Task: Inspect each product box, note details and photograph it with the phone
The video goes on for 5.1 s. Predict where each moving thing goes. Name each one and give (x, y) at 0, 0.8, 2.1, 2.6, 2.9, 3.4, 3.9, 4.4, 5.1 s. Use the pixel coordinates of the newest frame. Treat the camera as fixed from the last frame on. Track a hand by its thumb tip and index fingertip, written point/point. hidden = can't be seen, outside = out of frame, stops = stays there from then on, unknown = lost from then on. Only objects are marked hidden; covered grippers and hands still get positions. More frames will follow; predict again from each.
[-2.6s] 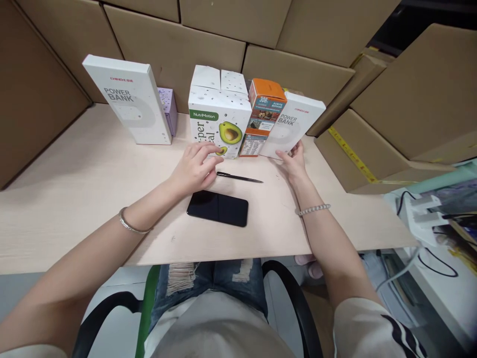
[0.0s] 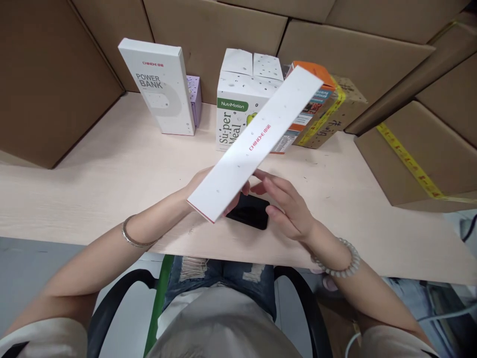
white power bank box: (253, 144) (258, 145) (250, 158) (263, 162) (264, 161) (264, 159) (224, 118) (227, 128) (219, 128)
black pen: hidden hidden hidden (308, 222) (310, 223) (313, 226) (290, 187) (266, 184) (264, 182)
left hand: (235, 165)/(246, 188) (236, 159)/(245, 164) (245, 167)/(230, 156) (254, 181)/(241, 160) (254, 183)/(242, 160) (255, 183)/(240, 158) (219, 146)/(200, 126) (212, 146)/(207, 134) (205, 139)/(201, 132)
right hand: (266, 208)/(269, 183) (273, 183)/(274, 182) unknown

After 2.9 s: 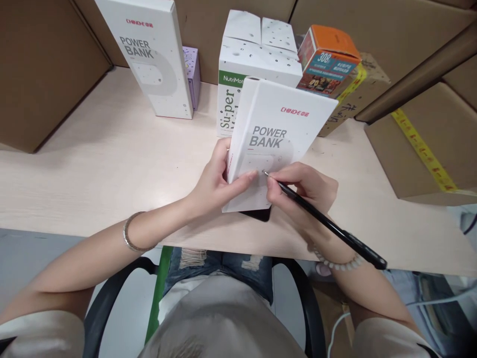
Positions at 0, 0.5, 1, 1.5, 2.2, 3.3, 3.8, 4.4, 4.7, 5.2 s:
white power bank box: (272, 146) (272, 145) (225, 93) (227, 107) (220, 107) (239, 116) (240, 116) (207, 88) (150, 75) (147, 78)
black smartphone: (258, 215) (258, 215) (258, 215) (258, 215) (241, 201) (278, 176) (280, 175) (248, 196) (238, 195) (237, 194)
black pen: (324, 219) (327, 221) (295, 177) (268, 174) stops
left hand: (259, 172)/(246, 145) (261, 172)/(243, 144) (219, 127)/(197, 103) (211, 128)/(206, 114) (203, 120)/(198, 112) (220, 138)/(211, 117) (221, 136)/(211, 118) (182, 110)/(180, 86) (132, 79)/(139, 74) (136, 86)/(138, 102)
right hand: (268, 179)/(268, 188) (268, 180)/(270, 188) (309, 166)/(297, 164) (298, 176)/(289, 176) (252, 215)/(249, 192) (262, 198)/(299, 156) (262, 197)/(292, 151) (249, 209)/(250, 170) (246, 209)/(240, 174) (247, 207)/(239, 178)

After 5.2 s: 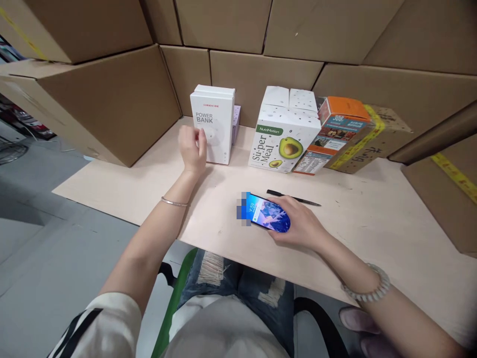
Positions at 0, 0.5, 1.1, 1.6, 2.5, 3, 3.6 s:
black smartphone: (265, 212) (274, 213) (278, 214) stops
black pen: (294, 198) (294, 198) (290, 196) (311, 184) (352, 110) (412, 160) (336, 204)
small orange printed box: (340, 122) (340, 122) (340, 122) (340, 122) (340, 117) (347, 159) (292, 177)
left hand: (204, 131)/(200, 140) (225, 169)/(219, 173) (227, 161)/(218, 167) (232, 165)/(223, 169) (249, 174)/(238, 177) (268, 177)/(268, 166) (278, 209)/(280, 154)
right hand: (271, 228)/(266, 201) (276, 229)/(270, 202) (292, 199)/(288, 193) (301, 189)/(302, 188) (324, 117)/(352, 98) (370, 164)/(390, 142) (300, 197)/(315, 165)

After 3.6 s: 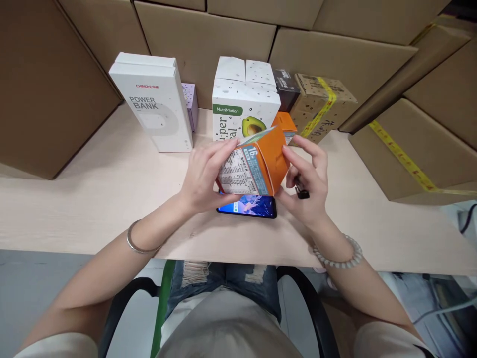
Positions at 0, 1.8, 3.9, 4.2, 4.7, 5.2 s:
black pen: (300, 189) hidden (327, 206) (343, 217) (343, 215) (339, 216)
small orange printed box: (253, 167) (262, 174) (261, 190) (266, 199) stops
left hand: (247, 202)/(239, 141) (247, 204)/(255, 169) (257, 201)/(253, 179) (270, 210)/(260, 182) (269, 205)/(257, 180) (265, 208)/(257, 179)

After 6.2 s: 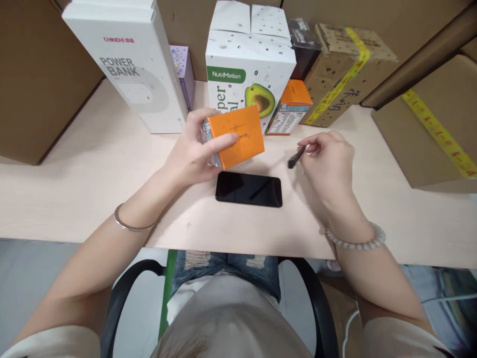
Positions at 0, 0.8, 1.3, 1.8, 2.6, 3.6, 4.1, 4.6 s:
black smartphone: (249, 189) (246, 189) (249, 206) (307, 128) (306, 137) (240, 194) (238, 188) (248, 191)
black pen: (297, 156) (263, 158) stops
small orange printed box: (234, 137) (230, 135) (228, 134) (233, 139) (234, 144) (178, 133) (153, 125) (151, 121)
left hand: (234, 165)/(229, 136) (234, 164)/(230, 133) (231, 162)/(229, 130) (227, 161)/(233, 138) (230, 164)/(236, 143) (191, 163)/(174, 119) (154, 141)/(142, 116) (202, 154)/(203, 147)
right hand: (305, 149)/(296, 147) (255, 206)/(253, 177) (268, 221)/(254, 194) (274, 190)/(316, 124) (269, 198)/(320, 122) (257, 210)/(240, 180) (253, 205)/(236, 177) (284, 129)/(303, 103)

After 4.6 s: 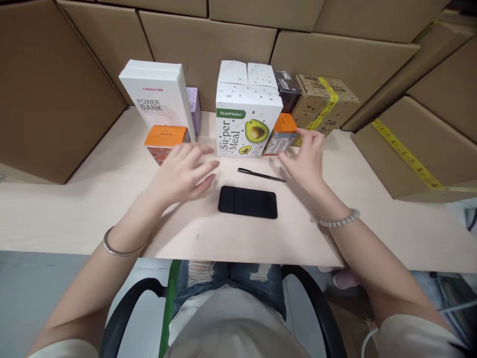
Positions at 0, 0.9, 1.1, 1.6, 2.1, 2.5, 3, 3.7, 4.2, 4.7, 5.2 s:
black pen: (262, 175) (262, 175) (262, 175) (262, 175) (262, 175) (262, 175) (270, 177) (330, 188) (297, 195) (291, 195) (300, 195)
small orange printed box: (282, 134) (284, 187) (273, 194) (266, 179) (265, 176) (234, 157) (243, 166) (258, 175) (265, 193) (259, 194) (241, 180)
left hand: (213, 173)/(214, 167) (254, 212)/(259, 161) (247, 209)/(259, 170) (250, 199)/(264, 196) (241, 203)/(234, 164) (210, 153)/(235, 165) (238, 186)/(216, 153) (245, 210)/(248, 174) (255, 220)/(259, 174) (258, 207)/(251, 172) (222, 164)/(239, 171)

